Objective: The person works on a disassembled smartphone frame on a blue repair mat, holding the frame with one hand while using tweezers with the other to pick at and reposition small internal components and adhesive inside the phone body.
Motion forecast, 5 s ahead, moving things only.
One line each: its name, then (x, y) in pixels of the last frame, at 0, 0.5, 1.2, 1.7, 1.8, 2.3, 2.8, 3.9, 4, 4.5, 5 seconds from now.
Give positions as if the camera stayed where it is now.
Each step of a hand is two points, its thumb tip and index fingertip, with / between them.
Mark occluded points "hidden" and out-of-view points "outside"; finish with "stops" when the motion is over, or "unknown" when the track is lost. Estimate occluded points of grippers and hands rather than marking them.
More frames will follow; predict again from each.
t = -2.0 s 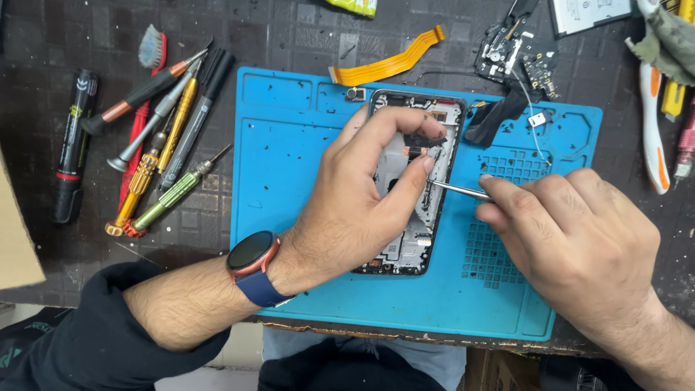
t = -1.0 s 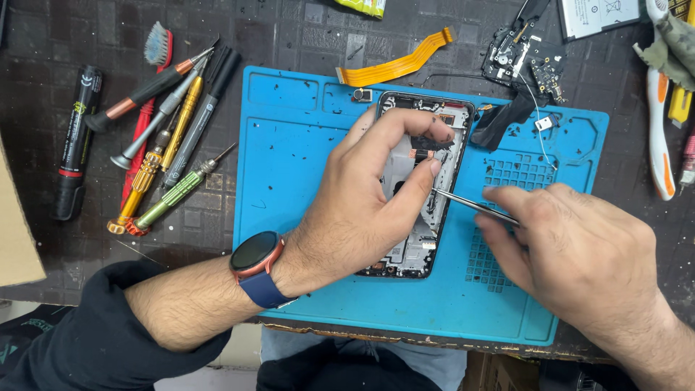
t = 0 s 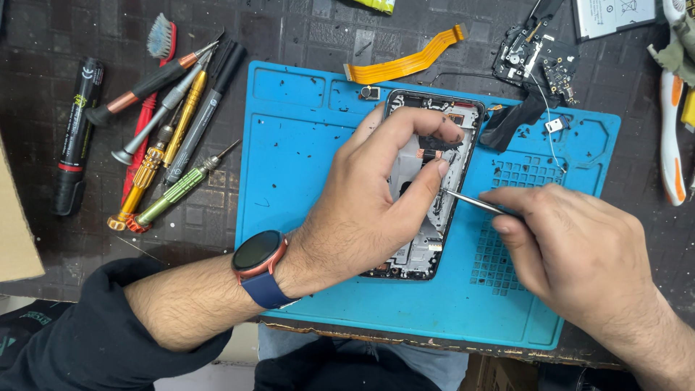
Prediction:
disassembled smartphone frame: (420, 186) (417, 216) (432, 219) (477, 203) (492, 196) (536, 171) (560, 150) (557, 135) (560, 131) (566, 129) (566, 130)
metal tweezers: (517, 217) (507, 244) (520, 241) (554, 232) (562, 226) (603, 199) (625, 186) (620, 177) (623, 174) (633, 175) (617, 192)
left hand: (440, 166)/(449, 137) (435, 197)/(441, 174) (452, 203)/(458, 178) (499, 231)/(506, 197) (515, 219)/(523, 186) (559, 191)/(569, 162) (587, 171)/(584, 154) (583, 156)/(580, 142) (587, 153)/(581, 138) (594, 147)/(591, 135) (594, 153)/(587, 139)
right hand: (494, 222)/(498, 203) (487, 247)/(502, 236) (501, 246)/(512, 229) (535, 232)/(535, 206) (545, 226)/(554, 207) (575, 206)/(588, 188) (590, 196)/(611, 176) (592, 188)/(615, 172) (596, 187)/(615, 163) (642, 195)/(670, 177) (656, 202)/(654, 181)

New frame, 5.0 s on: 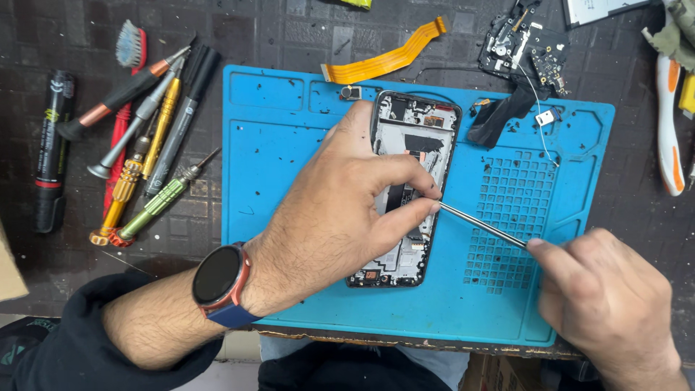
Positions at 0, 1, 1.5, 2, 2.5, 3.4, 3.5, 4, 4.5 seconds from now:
disassembled smartphone frame: (402, 189) (404, 248) (403, 263) (401, 262) (397, 269) (372, 292) (367, 290) (376, 291) (392, 280)
metal tweezers: (508, 238) (504, 282) (498, 292) (493, 288) (487, 292) (468, 302) (462, 305) (470, 306) (482, 304)
left hand: (432, 218)/(425, 201) (430, 274)/(427, 259) (430, 290)/(428, 276) (427, 310)/(430, 267) (425, 313)/(426, 271) (402, 334)/(401, 279) (397, 331)/(396, 276) (404, 332)/(402, 276) (422, 323)/(422, 266)
right hand: (551, 249)/(539, 229) (522, 290)/(529, 278) (525, 295)/(501, 282) (501, 297)/(513, 275) (493, 299)/(502, 278) (476, 303)/(480, 296) (471, 307)/(475, 300) (478, 310)/(477, 299) (478, 305)/(485, 292)

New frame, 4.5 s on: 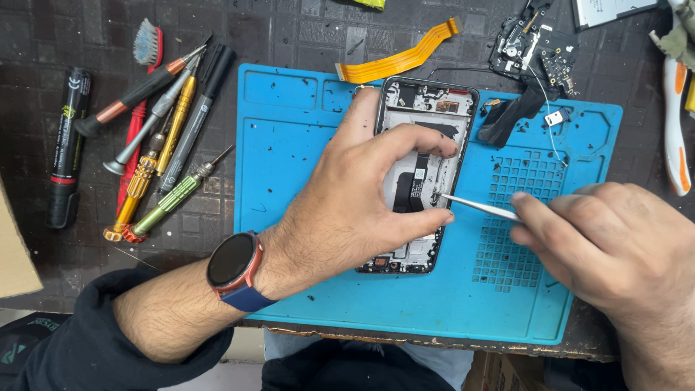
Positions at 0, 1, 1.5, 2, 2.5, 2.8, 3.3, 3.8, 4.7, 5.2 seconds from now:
disassembled smartphone frame: (415, 176) (435, 154) (436, 148) (444, 156) (450, 158) (454, 157) (444, 155) (434, 165) (435, 202) (460, 193)
metal tweezers: (515, 216) (525, 201) (522, 195) (530, 204) (537, 203) (544, 195) (529, 191) (515, 198) (533, 202) (552, 190)
left hand: (449, 226)/(451, 153) (461, 207)/(469, 131) (463, 199)/(468, 126) (473, 206)/(478, 134) (471, 207)/(479, 137) (479, 205)/(485, 134) (468, 204)/(475, 135) (460, 212)/(465, 143) (470, 228)/(463, 179) (487, 199)/(476, 174)
right hand: (510, 220)/(520, 200) (519, 212)/(544, 185) (518, 204)/(537, 179) (525, 217)/(544, 180) (536, 218)/(555, 187) (541, 207)/(572, 187) (533, 196)/(545, 182) (519, 211)/(529, 193) (530, 192)/(540, 195) (525, 188)/(567, 182)

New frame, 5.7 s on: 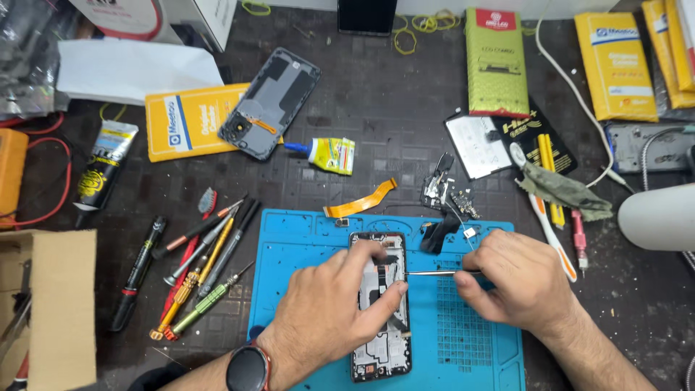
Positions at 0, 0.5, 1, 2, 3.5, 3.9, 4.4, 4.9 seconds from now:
metal tweezers: (462, 273) (445, 273) (451, 265) (471, 295) (503, 242) (522, 239) (524, 237) (527, 235)
left hand: (400, 291)/(377, 251) (389, 282)/(340, 226) (387, 290)/(375, 233) (404, 320)/(395, 314) (345, 232)/(330, 242) (281, 222)/(265, 247) (360, 261)/(356, 251) (356, 325)/(408, 300)
right hand: (452, 270)/(473, 267) (443, 271)/(464, 267) (448, 271)/(442, 254) (468, 286)/(458, 291) (508, 239)/(510, 229) (521, 244)/(534, 236) (552, 237)/(551, 242) (545, 241)/(532, 244)

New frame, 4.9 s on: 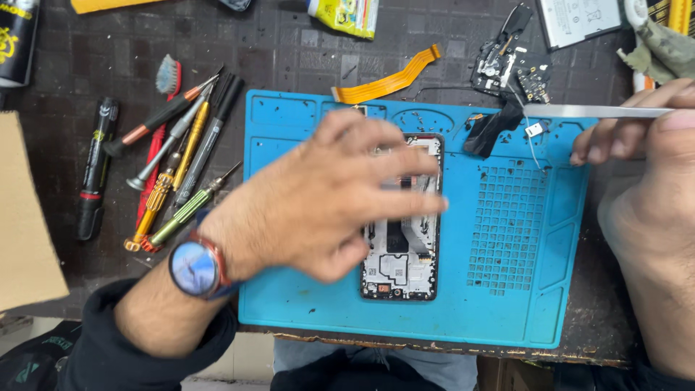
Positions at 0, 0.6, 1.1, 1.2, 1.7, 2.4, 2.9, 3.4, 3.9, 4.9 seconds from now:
disassembled smartphone frame: (401, 217) (388, 229) (434, 223) (463, 190) (444, 155) (434, 198) (410, 215) (415, 223) (417, 218) (421, 222)
metal tweezers: (624, 112) (646, 54) (688, 57) (674, 65) (591, 87) (541, 150) (555, 155) (533, 171) (532, 161) (532, 162)
left hand: (358, 229)/(432, 198) (350, 230)/(410, 210) (382, 221)/(382, 209) (409, 214)/(411, 177) (434, 200)/(433, 149) (442, 190)/(437, 157) (425, 187)/(394, 126) (426, 191)/(396, 136) (433, 187)/(400, 130) (435, 192)/(404, 134)
right hand: (663, 116)/(624, 127) (650, 119)/(617, 129) (651, 110)/(654, 99) (650, 117)/(661, 101) (593, 132)/(586, 105) (522, 181)/(513, 163) (529, 179)/(542, 154) (495, 181)/(505, 169) (490, 173)/(500, 168) (493, 178)/(499, 171)

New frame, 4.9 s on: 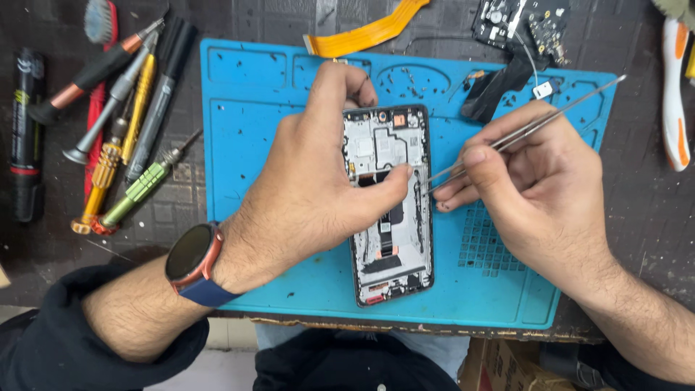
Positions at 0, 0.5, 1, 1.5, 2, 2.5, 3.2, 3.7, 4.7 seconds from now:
metal tweezers: (521, 133) (522, 139) (527, 127) (548, 121) (543, 133) (547, 121) (552, 120) (540, 139) (535, 130)
left hand: (403, 170)/(367, 98) (400, 168)/(365, 97) (403, 165)/(366, 93) (407, 175)/(406, 147) (406, 175)/(403, 157) (402, 168)/(399, 152) (356, 124)/(357, 87) (398, 162)/(387, 111) (400, 167)/(384, 112)
right hand: (474, 152)/(483, 143) (472, 158)/(475, 151) (491, 151)/(482, 150) (517, 128)/(514, 114) (503, 144)/(506, 132) (518, 128)/(518, 113) (516, 131)/(523, 113) (494, 150)/(517, 134) (490, 137)/(505, 130)

